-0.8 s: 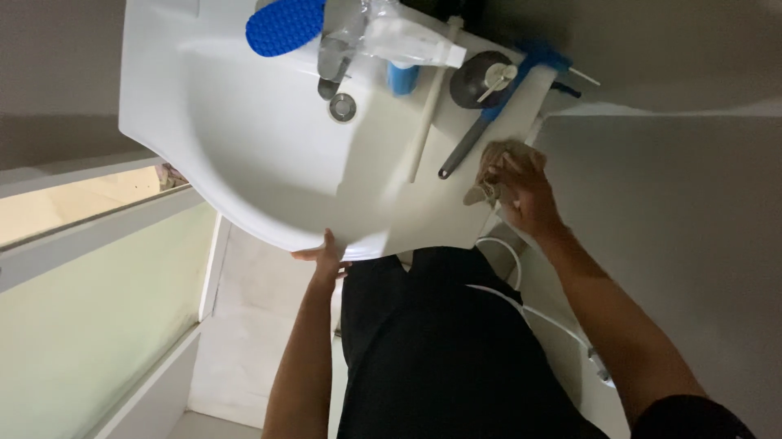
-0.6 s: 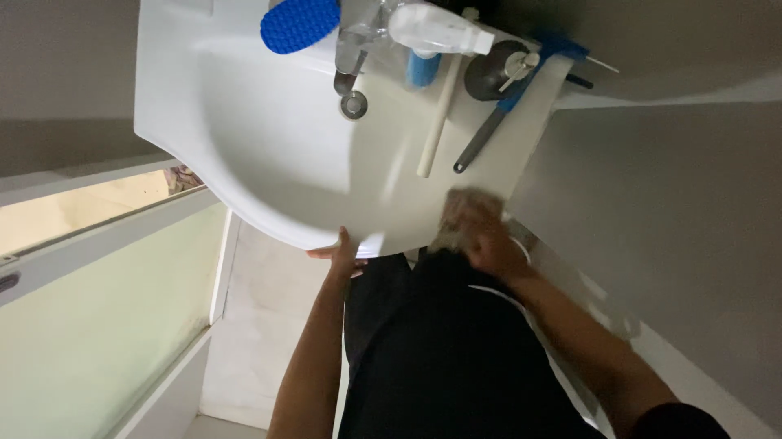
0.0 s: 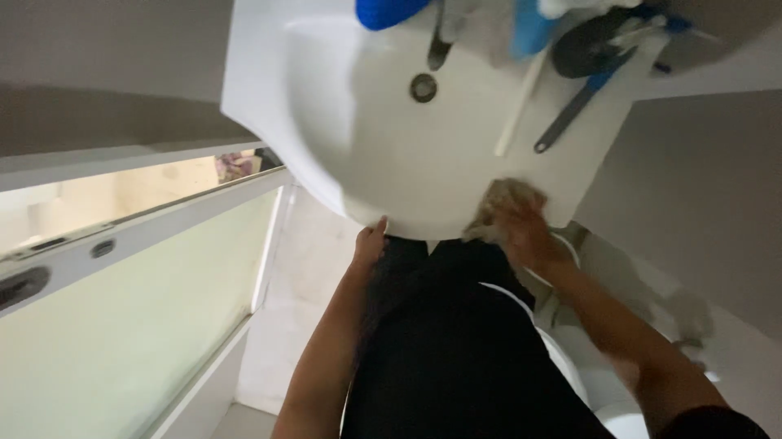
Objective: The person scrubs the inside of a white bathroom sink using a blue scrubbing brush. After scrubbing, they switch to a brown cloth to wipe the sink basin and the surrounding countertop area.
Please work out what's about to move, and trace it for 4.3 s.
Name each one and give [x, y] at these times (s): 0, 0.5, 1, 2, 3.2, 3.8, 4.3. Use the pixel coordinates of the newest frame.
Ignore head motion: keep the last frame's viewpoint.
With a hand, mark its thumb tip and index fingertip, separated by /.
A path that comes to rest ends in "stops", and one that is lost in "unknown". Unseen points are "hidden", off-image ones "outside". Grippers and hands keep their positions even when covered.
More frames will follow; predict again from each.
brown cloth: [503, 205] [453, 225] [510, 216] [555, 189] [392, 198] [344, 183] [247, 88]
left hand: [383, 219]/[380, 234] [361, 203]/[348, 218] [357, 203]/[338, 216] [377, 222]/[344, 228] [297, 167]/[246, 149] [235, 124]/[226, 118] [231, 149]/[246, 149]
right hand: [497, 231]/[484, 209] [444, 239]/[435, 218] [487, 225]/[490, 212] [556, 208]/[548, 193] [400, 215]/[392, 193] [343, 202]/[333, 176] [255, 107]/[236, 74]

